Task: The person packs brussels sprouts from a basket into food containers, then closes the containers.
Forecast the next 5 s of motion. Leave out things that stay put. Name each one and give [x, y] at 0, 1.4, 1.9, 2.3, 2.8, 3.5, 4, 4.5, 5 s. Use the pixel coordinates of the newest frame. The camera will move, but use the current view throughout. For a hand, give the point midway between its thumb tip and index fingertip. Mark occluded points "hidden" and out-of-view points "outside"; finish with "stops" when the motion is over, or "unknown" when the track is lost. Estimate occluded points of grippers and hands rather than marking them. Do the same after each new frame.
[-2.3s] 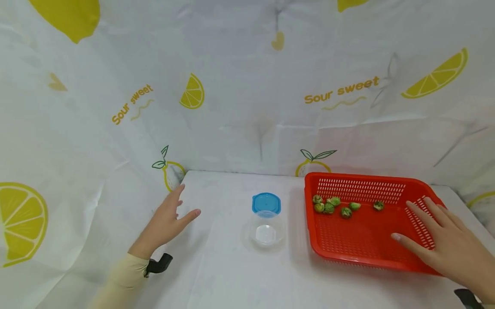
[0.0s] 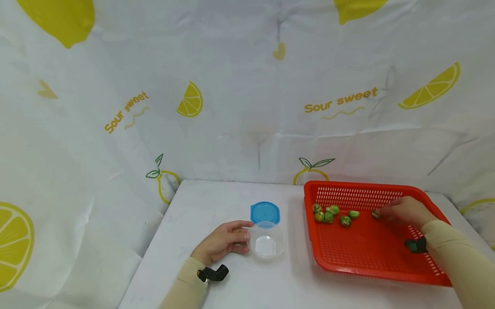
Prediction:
green brussels sprout: [376, 214] [378, 211] [360, 205] [315, 209] [264, 226] [252, 235] [253, 238] [255, 249] [255, 249]
right hand: [386, 214] [385, 210] [366, 203] [318, 210] [270, 225] [256, 236] [257, 240] [256, 241] [281, 229]

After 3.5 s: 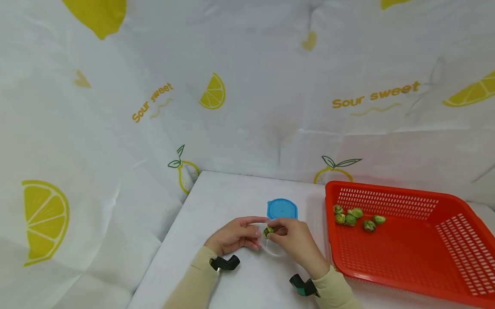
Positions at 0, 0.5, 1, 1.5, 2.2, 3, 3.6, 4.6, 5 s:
green brussels sprout: [268, 232] [269, 235] [270, 246] stops
light green brussels sprout: [379, 220] [379, 220] [379, 220] [379, 220] [379, 220] [379, 219] [379, 219] [389, 213] [393, 212]
right hand: [273, 233] [273, 237] [272, 239] [300, 230] [383, 207] [388, 219] [387, 221] [396, 216] [399, 213]

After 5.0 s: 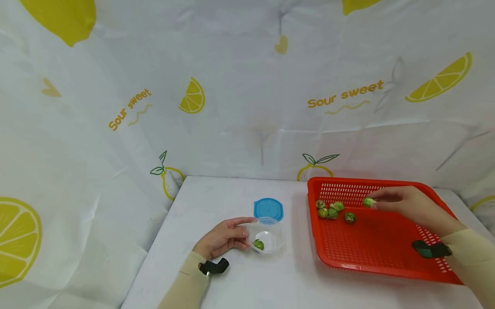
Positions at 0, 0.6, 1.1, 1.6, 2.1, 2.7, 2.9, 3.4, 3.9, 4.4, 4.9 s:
light green brussels sprout: [370, 203] [325, 211] [280, 219] [262, 228] [259, 231] stops
right hand: [375, 204] [331, 211] [286, 220] [268, 228] [264, 231] [264, 230] [264, 230] [303, 210] [351, 207] [358, 214] [356, 217]

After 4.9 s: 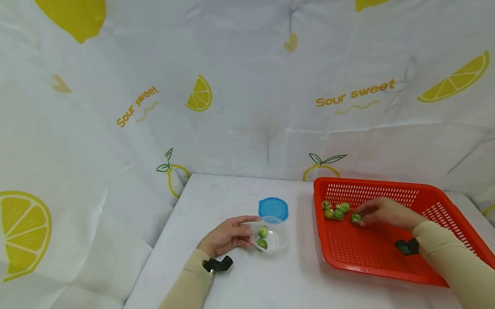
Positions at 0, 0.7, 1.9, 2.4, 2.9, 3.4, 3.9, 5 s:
dark green brussels sprout: [357, 219] [357, 217] [362, 206] [335, 204] [292, 211] [272, 228] [271, 234] hidden
right hand: [363, 219] [364, 218] [368, 209] [340, 205] [297, 212] [277, 229] [275, 237] [273, 241]

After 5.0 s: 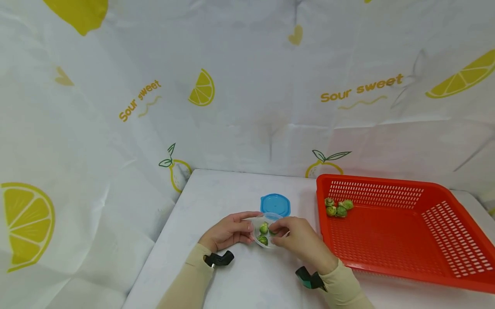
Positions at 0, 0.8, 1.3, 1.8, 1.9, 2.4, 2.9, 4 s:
right hand: [275, 237] [333, 203] [360, 200] [361, 204] [360, 205] stops

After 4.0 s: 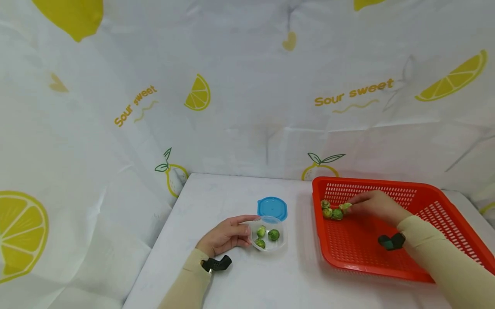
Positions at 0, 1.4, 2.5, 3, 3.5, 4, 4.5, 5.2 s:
pale leafy brussels sprout: [346, 207] [307, 218] [268, 233] [269, 235] [269, 245] stops
right hand: [354, 209] [313, 218] [275, 236] [275, 238] [276, 239] [286, 231] [334, 205] [346, 210]

